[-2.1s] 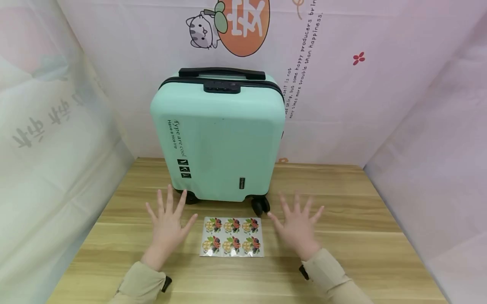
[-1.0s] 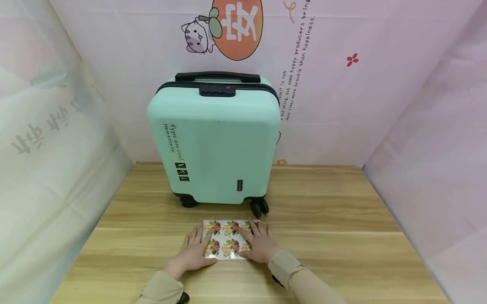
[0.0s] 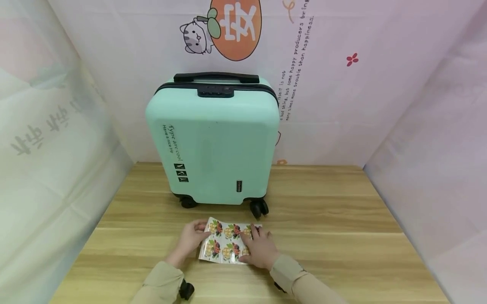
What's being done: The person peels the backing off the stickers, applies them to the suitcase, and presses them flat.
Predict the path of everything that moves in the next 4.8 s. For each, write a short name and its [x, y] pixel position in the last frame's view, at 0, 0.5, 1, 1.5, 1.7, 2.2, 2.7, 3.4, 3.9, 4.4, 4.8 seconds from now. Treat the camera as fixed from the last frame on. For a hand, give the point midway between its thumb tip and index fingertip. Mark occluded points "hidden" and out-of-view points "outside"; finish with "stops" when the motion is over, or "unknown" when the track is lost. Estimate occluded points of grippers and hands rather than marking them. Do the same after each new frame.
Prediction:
white sheet of floral stickers: [232, 242] [238, 240] [242, 239] [241, 242] [242, 239] [239, 226] [236, 227] [234, 228] [233, 226] [233, 222] [237, 218]
floral sticker: [215, 227] [223, 220] [230, 218] [229, 218] [231, 216] [236, 208] [235, 206] [238, 211] [238, 211] [239, 211] [240, 208]
left hand: [213, 227] [221, 220] [227, 218] [228, 215] [228, 212] [232, 201] [233, 200] [239, 202] [241, 205] [242, 205] [244, 201]
right hand: [244, 246] [242, 214] [238, 212] [238, 214] [240, 213] [246, 205] [243, 204] [241, 208] [241, 210] [242, 211] [245, 203]

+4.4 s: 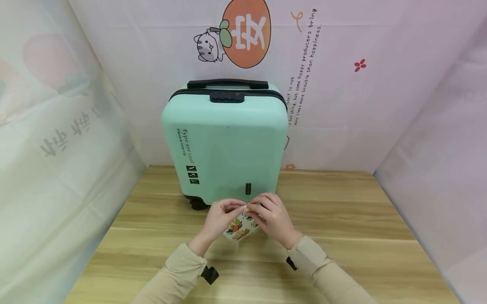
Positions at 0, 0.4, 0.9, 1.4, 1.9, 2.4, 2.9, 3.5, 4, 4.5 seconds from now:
white sheet of floral stickers: [243, 222] [246, 219] [247, 216] [248, 216] [244, 220] [238, 230] [230, 239] [220, 242] stops
floral sticker: [248, 212] [250, 209] [250, 209] [251, 211] [254, 217] [251, 227] [249, 213] [256, 203] [248, 208] [240, 213]
left hand: [251, 206] [253, 203] [252, 201] [250, 200] [245, 202] [232, 208] [215, 218] [204, 218] [222, 203] [237, 208]
right hand: [251, 212] [255, 205] [254, 204] [257, 208] [256, 216] [254, 220] [259, 207] [266, 197] [258, 202] [249, 207]

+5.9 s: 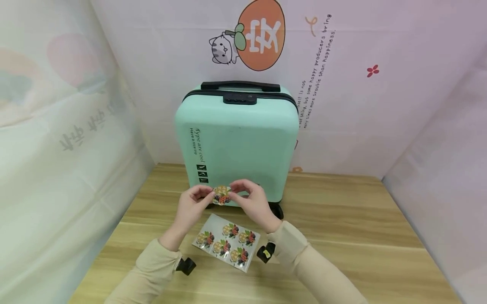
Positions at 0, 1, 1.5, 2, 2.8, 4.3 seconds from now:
floral sticker: [221, 194] [211, 143] stops
left hand: [219, 193] [211, 141] [214, 137] [213, 137] [213, 137] [197, 126]
right hand: [232, 190] [221, 142] [223, 139] [222, 137] [224, 138] [224, 156]

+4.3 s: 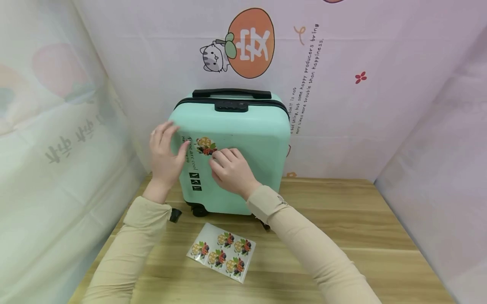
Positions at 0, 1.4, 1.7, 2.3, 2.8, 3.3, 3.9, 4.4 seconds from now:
right hand: [216, 162] [208, 155] [205, 164] [205, 153] [203, 166] [201, 167] [203, 157] [208, 165]

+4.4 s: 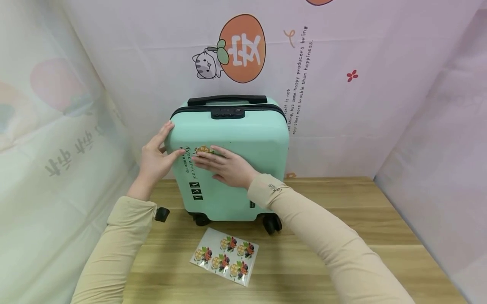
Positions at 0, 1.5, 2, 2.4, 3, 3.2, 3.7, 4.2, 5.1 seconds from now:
left hand: [184, 138] [184, 138] [184, 138] [183, 144] [192, 201] [204, 219] [224, 248] [225, 256] [216, 248]
right hand: [207, 171] [210, 174] [210, 178] [219, 202] [243, 219] [249, 225] [246, 251] [244, 261] [247, 260]

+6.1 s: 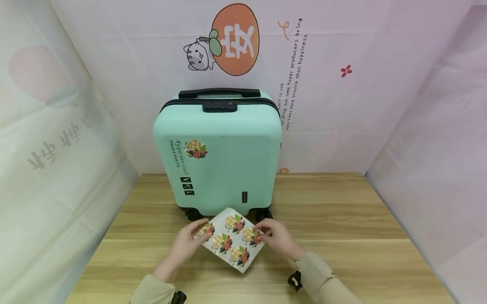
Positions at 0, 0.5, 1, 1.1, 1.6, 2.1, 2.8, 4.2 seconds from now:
white sheet of floral stickers: [230, 238] [239, 231] [247, 231] [248, 230] [252, 226] [250, 226] [246, 231] [240, 230]
left hand: [215, 226] [215, 214] [233, 217] [236, 217] [236, 215] [232, 213] [240, 211] [241, 215]
right hand: [259, 234] [268, 234] [257, 219] [255, 217] [263, 213] [265, 211] [248, 220] [247, 224]

